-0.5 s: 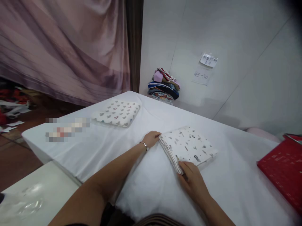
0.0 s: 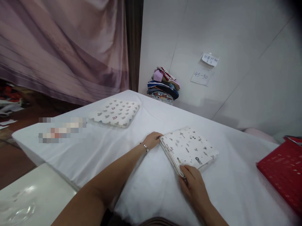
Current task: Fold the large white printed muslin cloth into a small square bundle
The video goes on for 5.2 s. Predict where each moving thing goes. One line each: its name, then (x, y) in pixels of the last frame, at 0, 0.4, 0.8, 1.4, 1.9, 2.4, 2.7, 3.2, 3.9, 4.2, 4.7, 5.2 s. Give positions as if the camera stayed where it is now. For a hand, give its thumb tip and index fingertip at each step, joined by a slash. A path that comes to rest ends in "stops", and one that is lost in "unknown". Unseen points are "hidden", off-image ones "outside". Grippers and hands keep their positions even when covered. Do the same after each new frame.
left hand: (160, 139)/(163, 136) (158, 139)/(161, 139) (158, 140)/(161, 138) (186, 174)/(187, 174) (187, 173)/(187, 174) (185, 181)/(189, 175) (186, 171)/(188, 170) (188, 171)/(190, 169) (184, 182)/(191, 175) (186, 181)/(190, 175) (189, 180)/(190, 178) (189, 181)/(191, 180)
right hand: (183, 177)/(180, 167) (186, 180)/(181, 173) (187, 181)/(183, 171) (195, 180)/(193, 183) (189, 179)/(190, 184) (189, 178)/(190, 182) (192, 177)/(191, 183) (187, 178)/(189, 184) (188, 180)/(189, 185) (191, 185)/(191, 192) (209, 162)/(209, 167) (211, 152)/(213, 157)

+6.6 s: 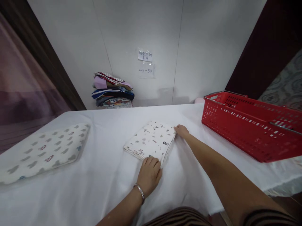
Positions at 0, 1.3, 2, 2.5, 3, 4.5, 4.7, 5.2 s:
white printed muslin cloth: (152, 142) (155, 145) (158, 147) stops
left hand: (160, 168)/(161, 169) (148, 173)/(152, 170) (153, 163)/(151, 154) (135, 140)/(132, 145) (137, 141)/(134, 146) (137, 143)/(132, 151) (140, 146)/(134, 152) (140, 147)/(134, 155)

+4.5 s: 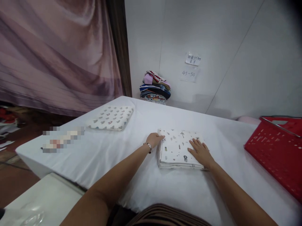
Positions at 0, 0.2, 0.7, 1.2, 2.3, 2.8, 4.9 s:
left hand: (164, 136)/(159, 141) (166, 139)/(160, 142) (166, 140)/(159, 144) (166, 153)/(160, 155) (164, 156)/(161, 159) (162, 158)/(160, 155) unknown

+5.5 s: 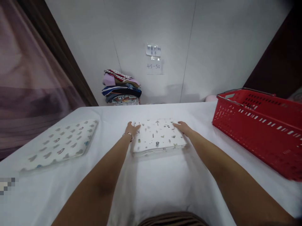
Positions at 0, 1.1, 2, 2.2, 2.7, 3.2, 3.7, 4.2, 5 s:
left hand: (140, 126)/(132, 124) (151, 149)/(152, 147) (151, 149)/(152, 149) (150, 149)/(152, 149) (154, 152)/(154, 148) (154, 150)/(153, 150) (157, 148)/(157, 147) (158, 148)/(158, 149) (137, 154)/(140, 150)
right hand: (173, 124)/(178, 123) (179, 144)/(176, 143) (179, 145)/(175, 145) (179, 146)/(175, 145) (177, 150)/(175, 146) (178, 147)/(174, 146) (173, 148)/(169, 145) (170, 147)/(166, 146) (171, 150)/(167, 148)

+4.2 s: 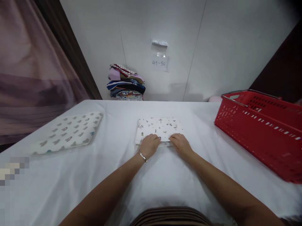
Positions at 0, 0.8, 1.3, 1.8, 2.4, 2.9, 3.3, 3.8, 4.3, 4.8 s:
left hand: (160, 141)/(160, 143) (140, 145)/(143, 142) (138, 146)/(141, 145) (139, 148)/(142, 144) (140, 142)/(138, 146) (138, 144)/(134, 138) (140, 144)/(135, 138) (143, 141)/(137, 137) (139, 143)/(132, 136) (137, 142)/(136, 134)
right hand: (172, 141)/(168, 141) (173, 144)/(169, 142) (173, 144)/(169, 142) (187, 145)/(183, 140) (184, 137)/(188, 141) (183, 139)/(188, 144) (181, 139)/(186, 142) (182, 138)/(184, 136) (182, 141)/(186, 134) (185, 143)/(185, 136)

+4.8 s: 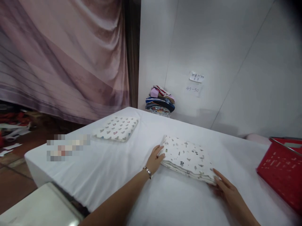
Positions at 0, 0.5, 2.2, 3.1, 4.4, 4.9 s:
white printed muslin cloth: (186, 159) (186, 158) (180, 181) (180, 181) (180, 182) (182, 184)
left hand: (163, 155)/(163, 148) (164, 156)/(166, 154) (165, 142)/(163, 148) (171, 148)/(172, 145) (171, 146)/(170, 148) (180, 161)/(177, 150)
right hand: (214, 178)/(213, 170) (210, 187)/(212, 171) (204, 161)/(204, 165) (197, 159)/(195, 155) (182, 161)/(180, 151) (178, 163)/(178, 153)

